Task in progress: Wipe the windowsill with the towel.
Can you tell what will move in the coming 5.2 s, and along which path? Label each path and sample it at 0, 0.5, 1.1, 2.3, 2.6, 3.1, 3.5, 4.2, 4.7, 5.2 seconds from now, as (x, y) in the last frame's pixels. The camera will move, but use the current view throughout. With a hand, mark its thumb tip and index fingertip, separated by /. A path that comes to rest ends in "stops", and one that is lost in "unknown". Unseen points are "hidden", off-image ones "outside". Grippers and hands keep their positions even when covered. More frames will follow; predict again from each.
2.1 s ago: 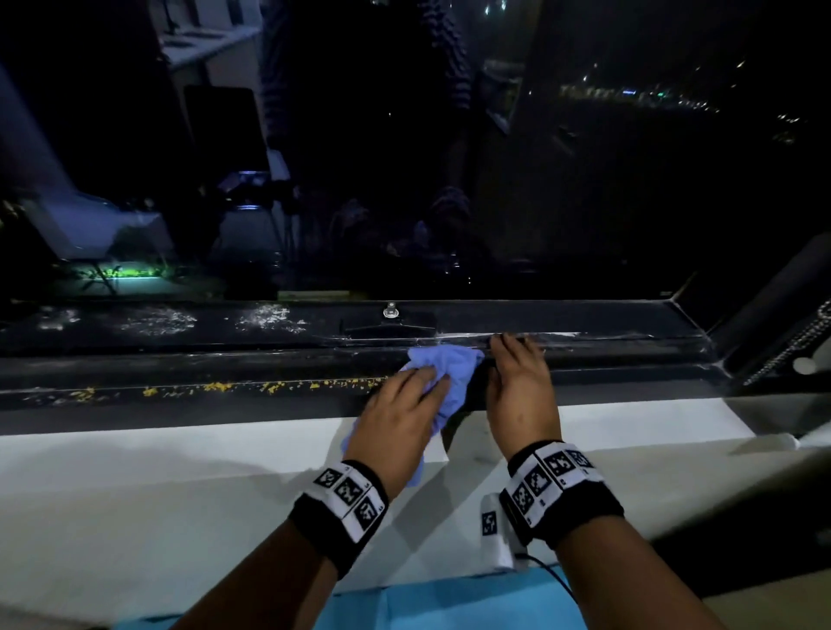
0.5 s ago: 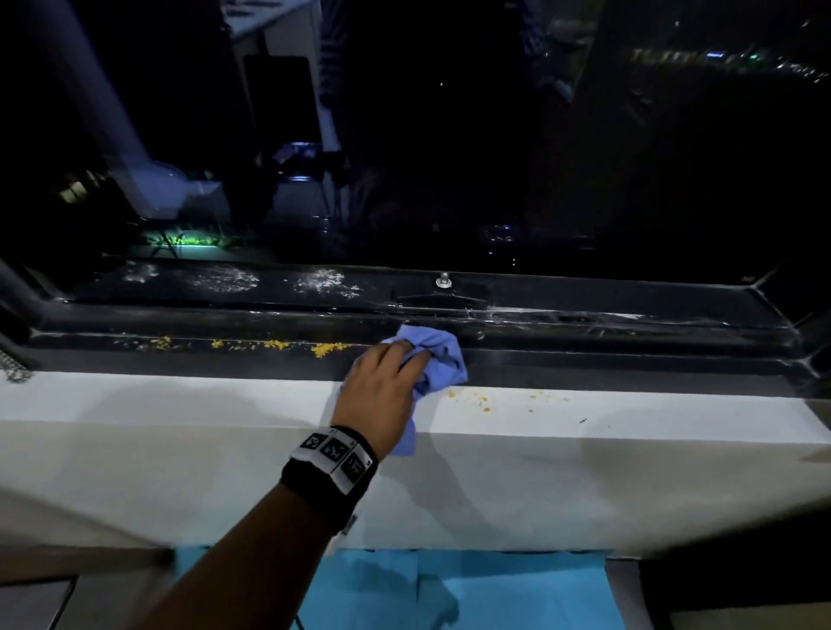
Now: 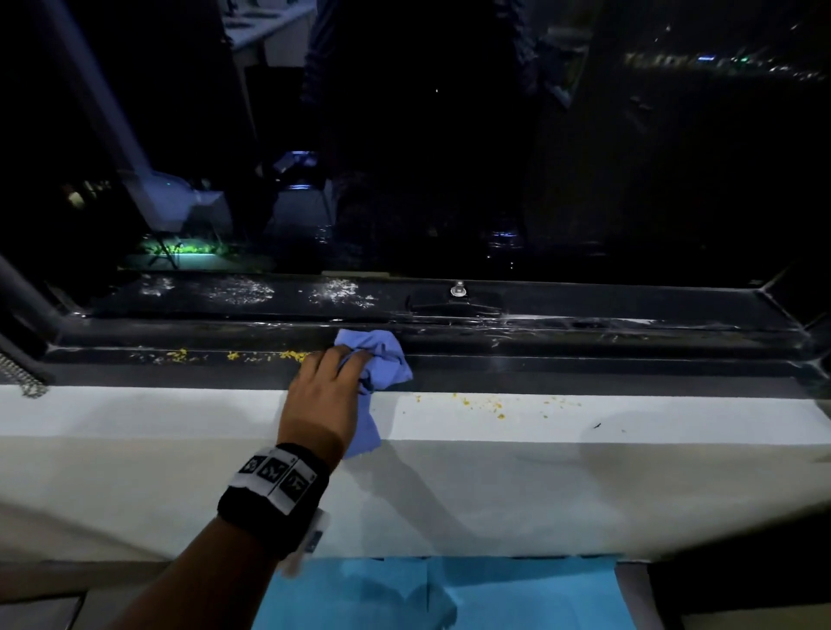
light blue towel: hidden hidden (357, 379) (339, 390) (279, 393) (287, 390) (261, 402) (246, 400) (178, 405) (181, 387)

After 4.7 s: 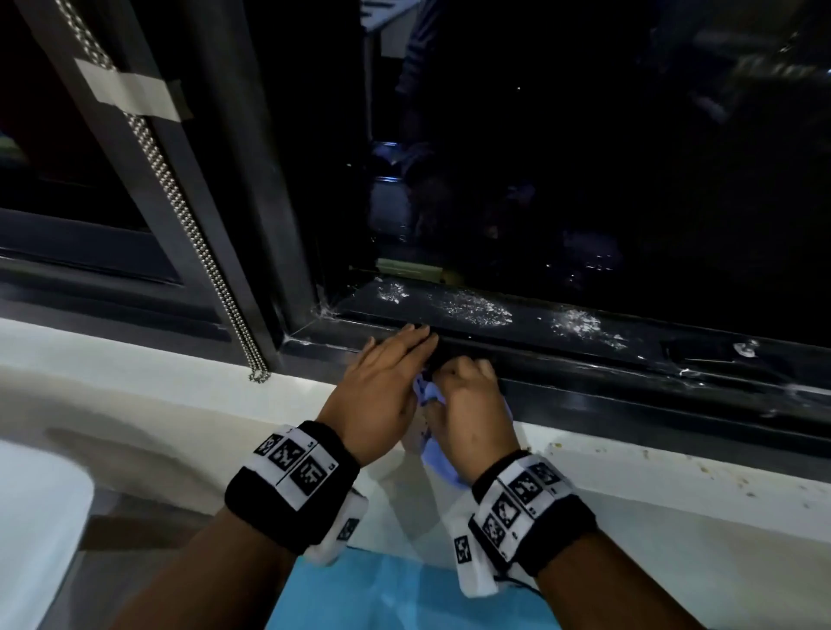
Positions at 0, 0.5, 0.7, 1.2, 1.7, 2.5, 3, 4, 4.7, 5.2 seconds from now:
light blue towel: (435, 426) (425, 404) (404, 408) (376, 409) (355, 401) (527, 390) (644, 337) (526, 317) (498, 320) (400, 320)
left hand: (406, 384)/(432, 335) (258, 310)/(199, 262) (251, 305)/(192, 258) (235, 322)/(186, 262) (234, 331)/(188, 267) (315, 320)/(288, 264) (335, 314)/(297, 257) (327, 327)/(298, 258) stops
right hand: (432, 399)/(426, 400) (433, 398)/(431, 393) (405, 395)/(402, 385) (381, 390)/(379, 385) (359, 387)/(348, 381) (552, 350)/(544, 332) (592, 335)/(591, 348) (472, 341)/(472, 321) (473, 328)/(477, 326) (390, 308)/(385, 298)

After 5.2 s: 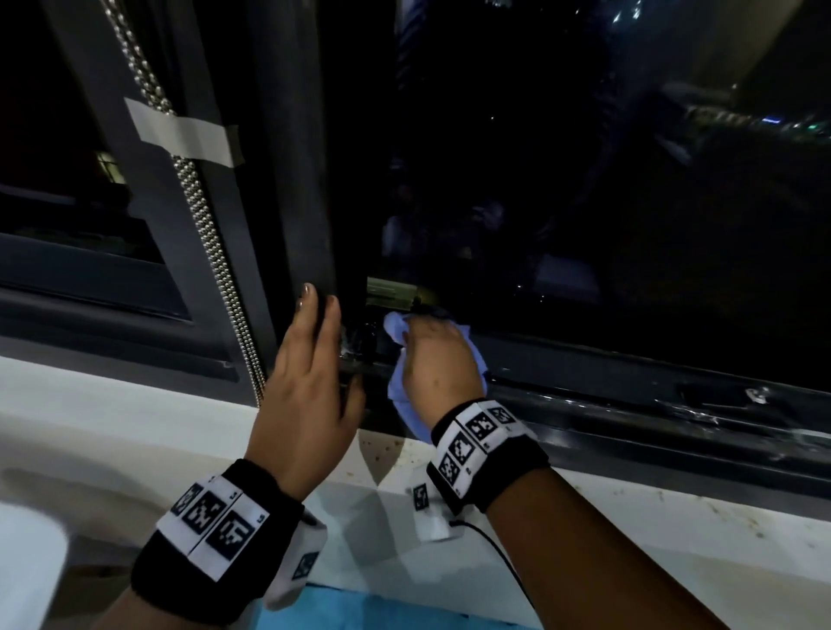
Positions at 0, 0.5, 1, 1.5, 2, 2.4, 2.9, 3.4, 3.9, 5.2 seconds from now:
light blue towel: (422, 361) (463, 360) (391, 391) (401, 363) (397, 364) (386, 391) (394, 369) (514, 402) (398, 363) (347, 436)
left hand: (351, 376)/(331, 304) (344, 381)/(327, 303) (343, 377)/(328, 305) (331, 383)/(328, 305) (332, 381)/(328, 306) (331, 380)/(327, 306) (331, 380)/(329, 306) (332, 386)/(330, 306) (333, 385)/(328, 307) (275, 434)/(296, 377)
right hand: (412, 349)/(405, 337) (435, 386)/(439, 370) (388, 332)/(377, 321) (386, 353)/(374, 340) (373, 373)/(361, 357) (369, 367)/(355, 373) (369, 361)/(366, 353) (543, 358)/(538, 350) (371, 396)/(358, 361) (333, 450)/(325, 406)

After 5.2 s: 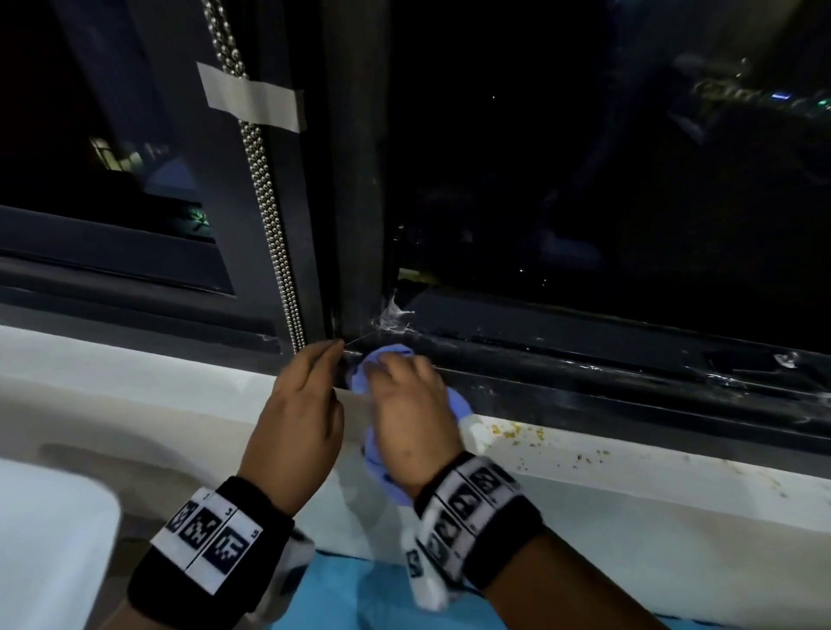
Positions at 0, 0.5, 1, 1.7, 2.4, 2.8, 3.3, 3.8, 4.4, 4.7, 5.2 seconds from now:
light blue towel: (390, 403) (470, 428) (367, 421) (419, 436) (473, 446) (540, 476) (527, 463) (641, 539) (623, 547) (603, 497) (597, 505)
left hand: (323, 401)/(340, 346) (320, 418)/(337, 368) (298, 441)/(310, 395) (363, 453)/(382, 417) (413, 462)/(424, 423) (432, 474)/(443, 430) (467, 482)/(475, 444) (477, 486)/(488, 448) (505, 494)/(517, 453) (499, 504)/(513, 465) (506, 503)/(510, 473)
right hand: (377, 416)/(368, 375) (470, 421)/(467, 398) (351, 459)/(345, 414) (389, 460)/(384, 426) (445, 478)/(438, 442) (531, 489)/(518, 459) (524, 458)/(500, 449) (649, 496)/(627, 462) (625, 491)/(601, 482) (608, 458)/(581, 443) (597, 479)/(569, 454)

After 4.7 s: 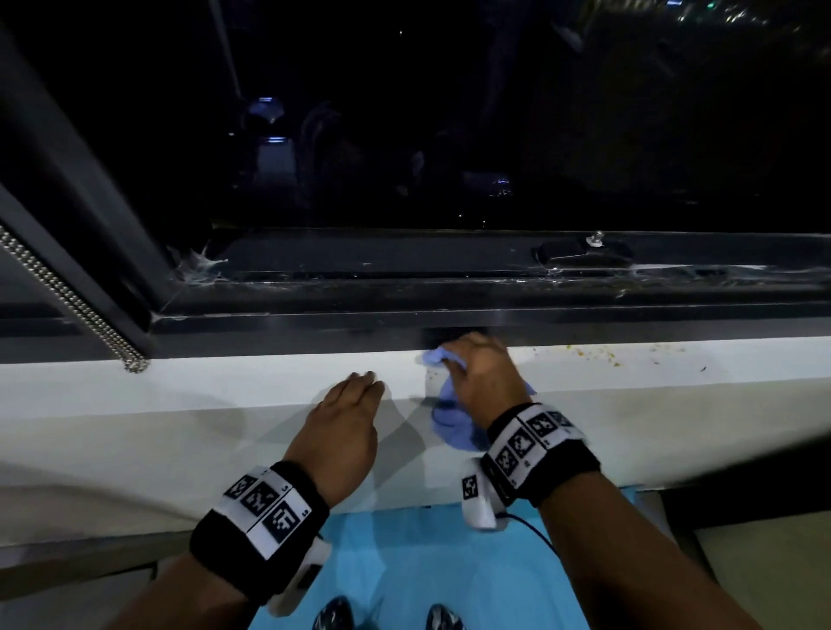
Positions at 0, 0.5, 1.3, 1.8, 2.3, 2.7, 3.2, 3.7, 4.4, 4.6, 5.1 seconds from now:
light blue towel: (454, 403) (446, 411) (531, 417) (704, 398) (625, 394) (695, 389) (587, 391) (590, 394) (535, 394) (484, 388) (480, 395)
left hand: (357, 432)/(375, 394) (357, 430)/(373, 402) (447, 413)/(455, 382) (473, 419)/(472, 389) (474, 422)/(473, 389) (475, 423)/(474, 389) (462, 425)/(472, 387) (449, 418)/(466, 377) (380, 425)/(392, 391) stops
right hand: (456, 366)/(432, 359) (445, 387)/(419, 370) (528, 433)/(508, 401) (753, 358)/(749, 364) (629, 372)/(616, 375) (731, 345)/(712, 358) (578, 392)/(570, 377) (604, 364)/(585, 369) (548, 378)/(538, 363) (477, 421)/(472, 387) (461, 415)/(464, 374)

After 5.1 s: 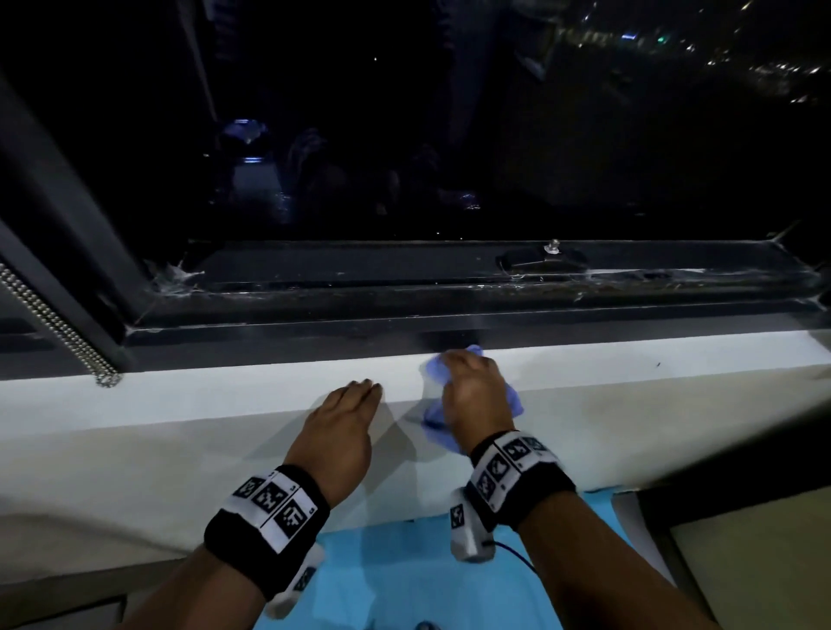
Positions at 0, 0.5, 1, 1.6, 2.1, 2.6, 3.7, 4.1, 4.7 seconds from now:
light blue towel: (452, 396) (473, 414) (516, 415) (617, 377) (613, 342) (583, 346) (636, 373) (717, 378) (704, 385)
left hand: (352, 432)/(371, 400) (368, 427)/(368, 405) (479, 409)/(470, 368) (500, 372)/(492, 331) (500, 372)/(491, 331) (552, 369)/(540, 330) (548, 367)/(533, 330) stops
right hand: (434, 416)/(436, 377) (486, 394)/(472, 376) (542, 383)/(529, 352) (649, 352)/(630, 338) (624, 336)/(606, 314) (593, 343)/(585, 317) (650, 374)/(630, 358) (760, 349)/(733, 340) (737, 358)/(717, 347)

